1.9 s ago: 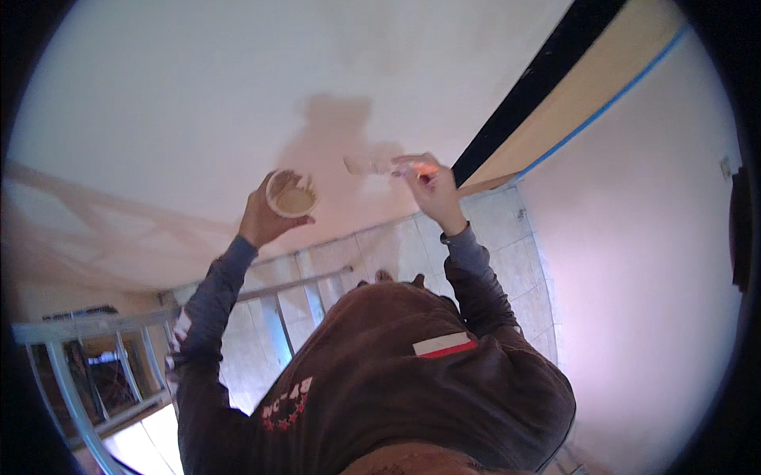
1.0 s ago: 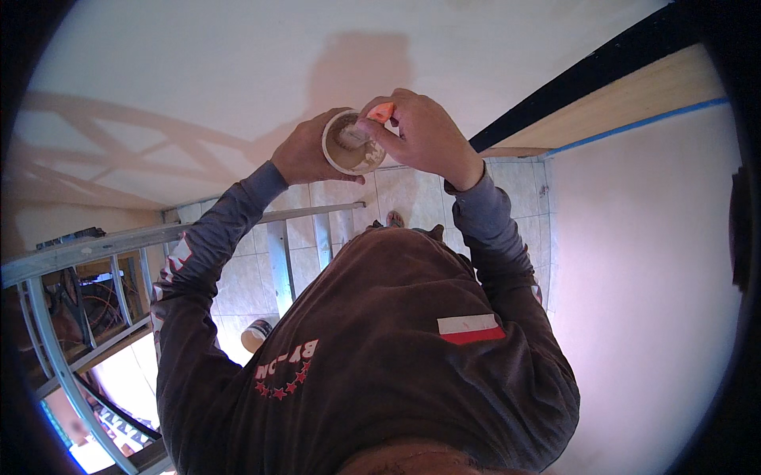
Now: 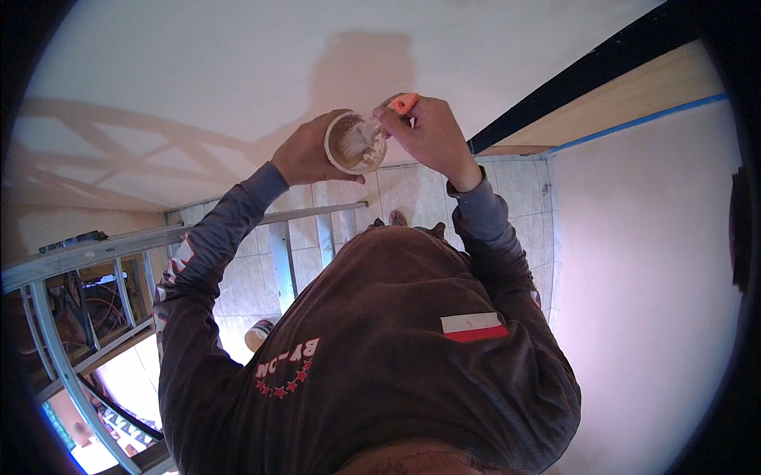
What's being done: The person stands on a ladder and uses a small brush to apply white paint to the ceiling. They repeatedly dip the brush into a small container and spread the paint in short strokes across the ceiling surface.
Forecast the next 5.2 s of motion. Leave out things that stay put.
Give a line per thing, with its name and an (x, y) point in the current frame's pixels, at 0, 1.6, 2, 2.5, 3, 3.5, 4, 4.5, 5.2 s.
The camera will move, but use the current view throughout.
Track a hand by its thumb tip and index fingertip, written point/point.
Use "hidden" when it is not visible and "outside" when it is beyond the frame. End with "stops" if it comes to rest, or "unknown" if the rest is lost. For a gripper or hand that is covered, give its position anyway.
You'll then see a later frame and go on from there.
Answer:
small plastic paint cup: (356, 144) (343, 130) (340, 129) (337, 128) (337, 129) (336, 127) (332, 125) stops
paintbrush with orange handle: (377, 125) (405, 135) (407, 133) (414, 124) (445, 121) outside (492, 41) (535, 17) (524, 26)
left hand: (359, 182)/(356, 115) (357, 166)/(346, 110) (356, 163)/(345, 109) (355, 163)/(342, 109) (354, 163)/(340, 110) (352, 160)/(339, 107) (349, 157)/(334, 106) stops
right hand: (380, 113)/(382, 116) (440, 121)/(425, 129) (442, 122)/(426, 129) (451, 120)/(432, 122) (465, 114)/(445, 112) (574, 11)/outside (504, 60)/(497, 47) (552, 14)/(539, 12) (541, 43)/(532, 32)

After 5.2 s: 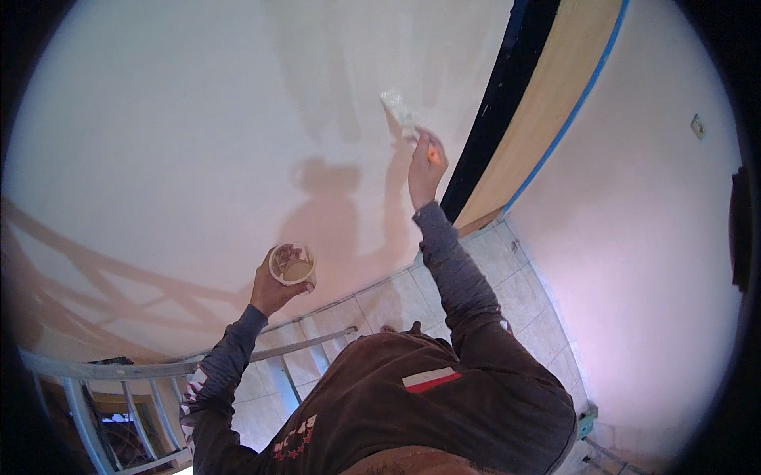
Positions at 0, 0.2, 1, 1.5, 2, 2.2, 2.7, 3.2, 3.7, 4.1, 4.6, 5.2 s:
paintbrush with orange handle: (409, 127) (412, 174) (438, 95) (434, 135) (423, 47) (396, 134) (389, 125) (381, 115) (465, 76) (457, 98) (470, 121) (464, 141)
right hand: (426, 134)/(418, 128) (423, 171)/(416, 168) (451, 103)/(439, 99) (441, 129)/(435, 134) (437, 51)/(426, 47) (413, 134)/(403, 129) outside (396, 127)/(389, 120) (469, 72)/(458, 70) (469, 106)/(460, 101) (475, 117)/(470, 121) (475, 148)/(468, 142)

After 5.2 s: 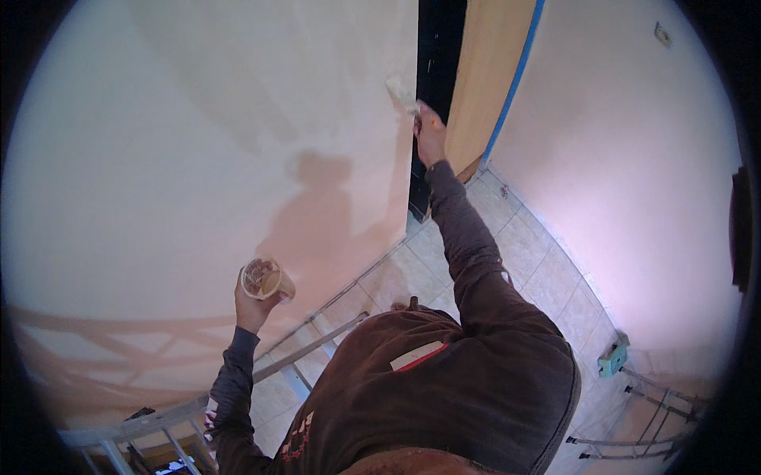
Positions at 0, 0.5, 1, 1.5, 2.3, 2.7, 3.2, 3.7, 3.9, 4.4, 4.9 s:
paintbrush with orange handle: (410, 103) (428, 89) (423, 89) (410, 90) (397, 144) outside outside outside outside (337, 67) (278, 249)
right hand: (423, 107)/(415, 103) (433, 83)/(426, 90) (435, 94)/(425, 89) (413, 84)/(406, 91) (398, 137)/(395, 142) outside outside outside outside (362, 63)/(352, 63) (287, 244)/(283, 243)

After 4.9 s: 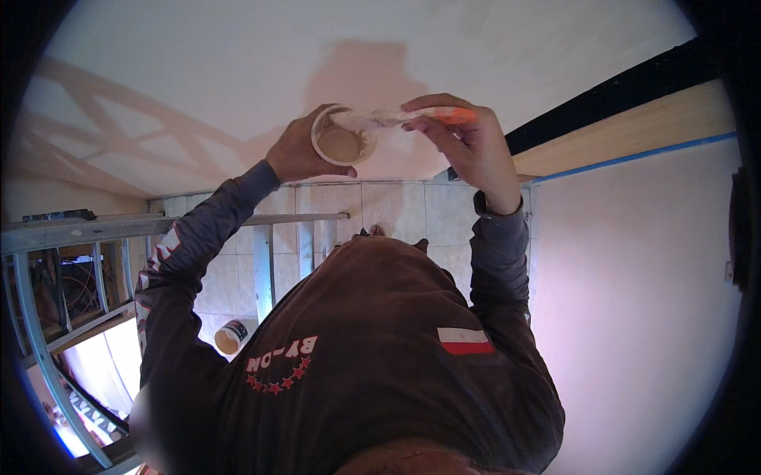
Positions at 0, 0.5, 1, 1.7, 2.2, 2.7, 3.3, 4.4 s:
small plastic paint cup: (342, 135) (348, 144) (348, 145) (345, 140) (334, 133) (335, 134) (331, 131) (329, 127)
paintbrush with orange handle: (401, 118) (356, 130) (360, 133) (407, 125) (490, 65) outside (674, 31) hidden
left hand: (353, 175)/(347, 111) (355, 185)/(354, 118) (353, 186)/(354, 120) (355, 181)/(350, 116) (347, 168)/(340, 111) (346, 170)/(341, 112) (345, 166)/(340, 113) (342, 163)/(337, 112)
right hand: (418, 121)/(410, 117) (353, 139)/(357, 131) (358, 141)/(358, 131) (434, 106)/(423, 114) (523, 65)/(508, 66) (659, 14)/(646, 1) (690, 58)/(681, 45) unknown

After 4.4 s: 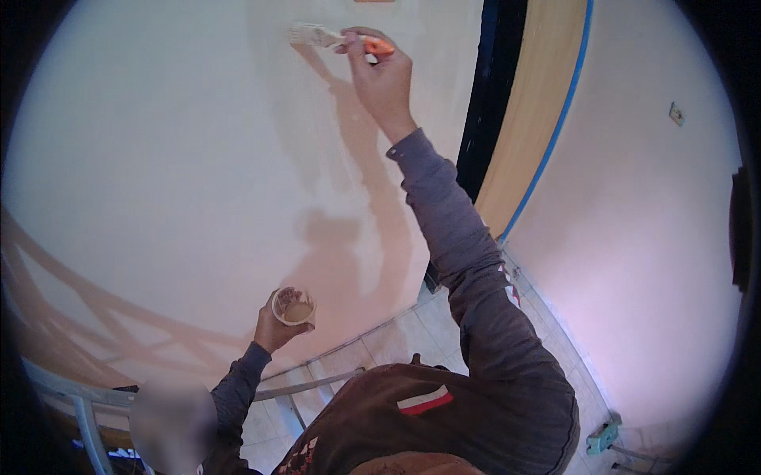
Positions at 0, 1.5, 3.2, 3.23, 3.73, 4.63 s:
paintbrush with orange handle: (340, 40) (453, 54) (436, 157) (435, 156) (419, 137) (377, 94)
right hand: (348, 40)/(346, 38) (438, 43)/(439, 29) (449, 166)/(443, 153) (450, 164)/(444, 153) outside (384, 94)/(379, 87)

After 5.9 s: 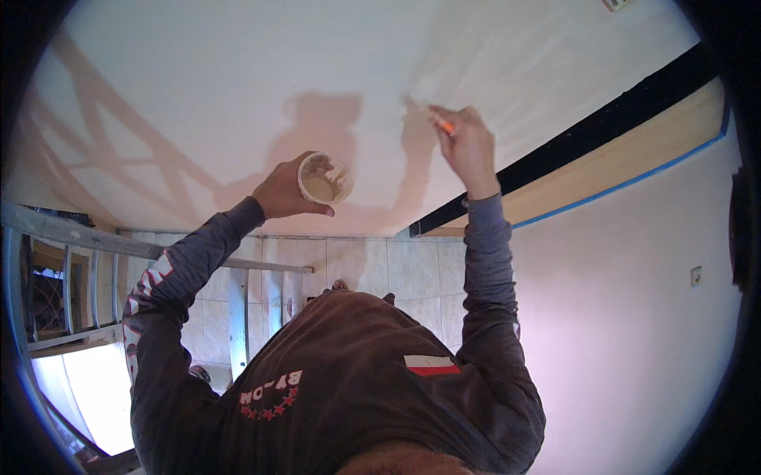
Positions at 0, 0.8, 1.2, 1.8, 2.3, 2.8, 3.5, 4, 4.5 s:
paintbrush with orange handle: (430, 114) (379, 174) (443, 82) (365, 178) outside (386, 145) hidden outside hidden
right hand: (437, 123)/(435, 109) (384, 186)/(384, 171) (436, 89)/(437, 69) (371, 187)/(368, 170) outside (395, 153)/(390, 134) unknown

